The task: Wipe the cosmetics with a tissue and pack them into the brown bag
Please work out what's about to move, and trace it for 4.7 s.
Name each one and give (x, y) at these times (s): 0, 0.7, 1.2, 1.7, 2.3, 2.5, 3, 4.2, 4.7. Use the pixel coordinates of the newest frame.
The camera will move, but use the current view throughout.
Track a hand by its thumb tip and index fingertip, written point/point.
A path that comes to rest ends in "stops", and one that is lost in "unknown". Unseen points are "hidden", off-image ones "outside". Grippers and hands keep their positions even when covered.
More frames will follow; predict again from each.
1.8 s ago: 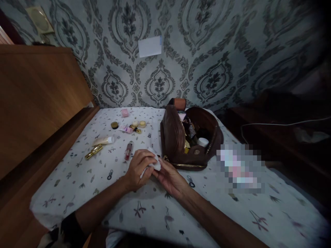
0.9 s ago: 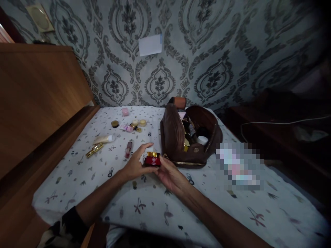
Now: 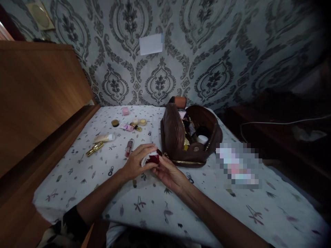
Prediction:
white tissue: (146, 159) (144, 159) (144, 162) (144, 153) (144, 153) (142, 153) (142, 153) (143, 158) (142, 158)
red jar with gold lid: (154, 158) (154, 158) (155, 160) (153, 156) (153, 155) (152, 156) (151, 158) (148, 164) (147, 164)
left hand: (157, 166)/(158, 148) (153, 163)/(158, 151) (154, 164)/(160, 155) (153, 165)/(153, 148) (152, 164)/(152, 148) (151, 157)/(152, 147) (150, 153)/(152, 149) (153, 156)/(152, 159) (150, 152)/(150, 160)
right hand: (159, 156)/(157, 154) (159, 154)/(154, 154) (159, 155)/(156, 155) (157, 157)/(157, 153) (157, 157)/(158, 154) (154, 161)/(155, 152) (155, 158)/(153, 154) (150, 166)/(150, 157) (149, 164)/(149, 156)

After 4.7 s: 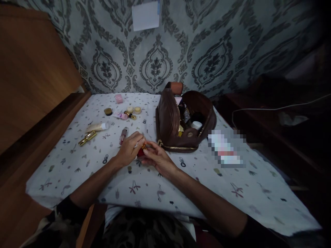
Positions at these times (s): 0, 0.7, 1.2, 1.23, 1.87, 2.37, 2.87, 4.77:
white tissue: (137, 145) (134, 145) (136, 155) (136, 155) (133, 153) (133, 156) (132, 155) (137, 159)
red jar with gold lid: (142, 151) (140, 152) (144, 150) (144, 150) (142, 151) (141, 154) (141, 155) (209, 97)
left hand: (144, 138)/(144, 147) (142, 136)/(136, 146) (147, 137)/(150, 146) (147, 138)/(150, 146) (143, 133)/(146, 144) (143, 133)/(144, 144) (141, 133)/(142, 143) (154, 146)/(153, 153)
right hand: (143, 150)/(143, 143) (142, 154)/(141, 145) (145, 153)/(147, 140) (145, 153)/(148, 140) (145, 152)/(147, 145) (141, 159)/(144, 144) (138, 163)/(142, 142) (200, 105)/(207, 89)

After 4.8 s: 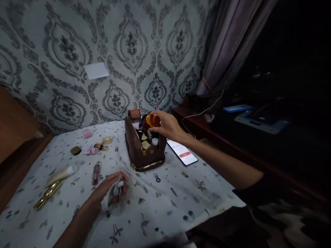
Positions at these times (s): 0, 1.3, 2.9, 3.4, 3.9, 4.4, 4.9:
white tissue: (111, 194) (114, 197) (99, 164) (93, 154) (88, 146) (103, 192) (114, 198)
red jar with gold lid: (152, 121) (143, 131) stops
pink round jar: (87, 133) (87, 133) (87, 133) (92, 130) (94, 132) (118, 173) (116, 179)
left hand: (125, 174)/(127, 180) (128, 175)/(129, 183) (107, 148)/(108, 152) (90, 134)/(91, 128) (98, 133)/(95, 128) (115, 182)/(115, 159) (124, 176)/(128, 176)
right hand: (150, 127)/(150, 116) (148, 130)/(143, 126) (132, 203)/(112, 211) (114, 180)/(115, 184) (116, 176)/(115, 175) (114, 186)/(115, 167) (116, 199)/(114, 185)

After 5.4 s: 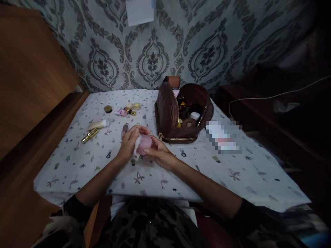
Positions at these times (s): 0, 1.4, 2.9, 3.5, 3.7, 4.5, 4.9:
white tissue: (137, 148) (135, 149) (135, 147) (132, 149) (130, 149) (130, 152) (146, 154)
pink round jar: (145, 145) (144, 142) (142, 141) (140, 143) (140, 145) (146, 152) (156, 145)
left hand: (140, 128)/(147, 131) (140, 128)/(146, 135) (133, 124)/(144, 134) (129, 122)/(141, 136) (133, 125)/(141, 137) (138, 126)/(144, 135) (145, 134)/(150, 135)
right hand: (144, 150)/(143, 139) (149, 146)/(143, 143) (148, 139)/(143, 145) (148, 145)/(142, 147) (145, 151)/(141, 148) (138, 168)/(138, 144) (144, 158)/(145, 139)

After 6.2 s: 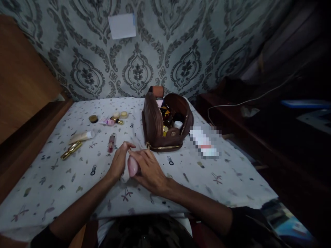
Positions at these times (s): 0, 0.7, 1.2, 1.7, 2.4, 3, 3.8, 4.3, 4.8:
white tissue: (126, 172) (122, 178) (126, 177) (130, 170) (131, 170) (129, 173) (130, 163) (137, 159) (135, 150)
pink round jar: (133, 166) (141, 168) (166, 144) (183, 105) (167, 116) (167, 119) stops
left hand: (126, 141)/(134, 148) (142, 155)/(137, 157) (142, 153)/(145, 164) (144, 152)/(145, 161) (144, 152)/(144, 161) (143, 154)/(144, 161) (138, 145)/(141, 155) (144, 149)/(140, 145) (137, 141)/(139, 144)
right hand: (132, 172)/(127, 151) (138, 183)/(137, 153) (161, 151)/(168, 132) (179, 112)/(181, 99) (167, 122)/(169, 111) (169, 122)/(170, 117) (131, 182)/(124, 179) (136, 157)/(135, 158) (137, 155)/(137, 150)

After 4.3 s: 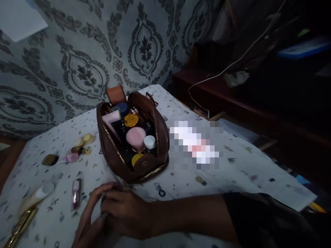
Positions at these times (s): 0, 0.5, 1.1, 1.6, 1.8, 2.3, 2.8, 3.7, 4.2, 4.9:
white tissue: (102, 224) (97, 207) (83, 215) (42, 196) (46, 189) (39, 192) (50, 198) (77, 213) (90, 235) outside
small black jar with gold lid: (50, 161) (50, 161) (50, 161) (52, 160) (56, 156) (54, 155) (101, 185) (104, 179) (103, 186) (101, 196)
left hand: (106, 207)/(109, 185) (96, 192)/(107, 185) (84, 204)/(101, 193) (34, 167)/(42, 161) (44, 164)/(48, 157) (41, 167)/(44, 157) (85, 218)/(90, 197) (75, 212)/(86, 189) (82, 243)/(94, 221) (58, 217)/(92, 191)
right hand: (103, 216)/(103, 216) (102, 214)/(99, 207) (75, 237)/(91, 229) outside/(85, 239) outside/(84, 242) (72, 238)/(85, 225) (81, 218)/(86, 207) (78, 224)/(93, 198) (81, 239)/(88, 212) (75, 245)/(76, 210)

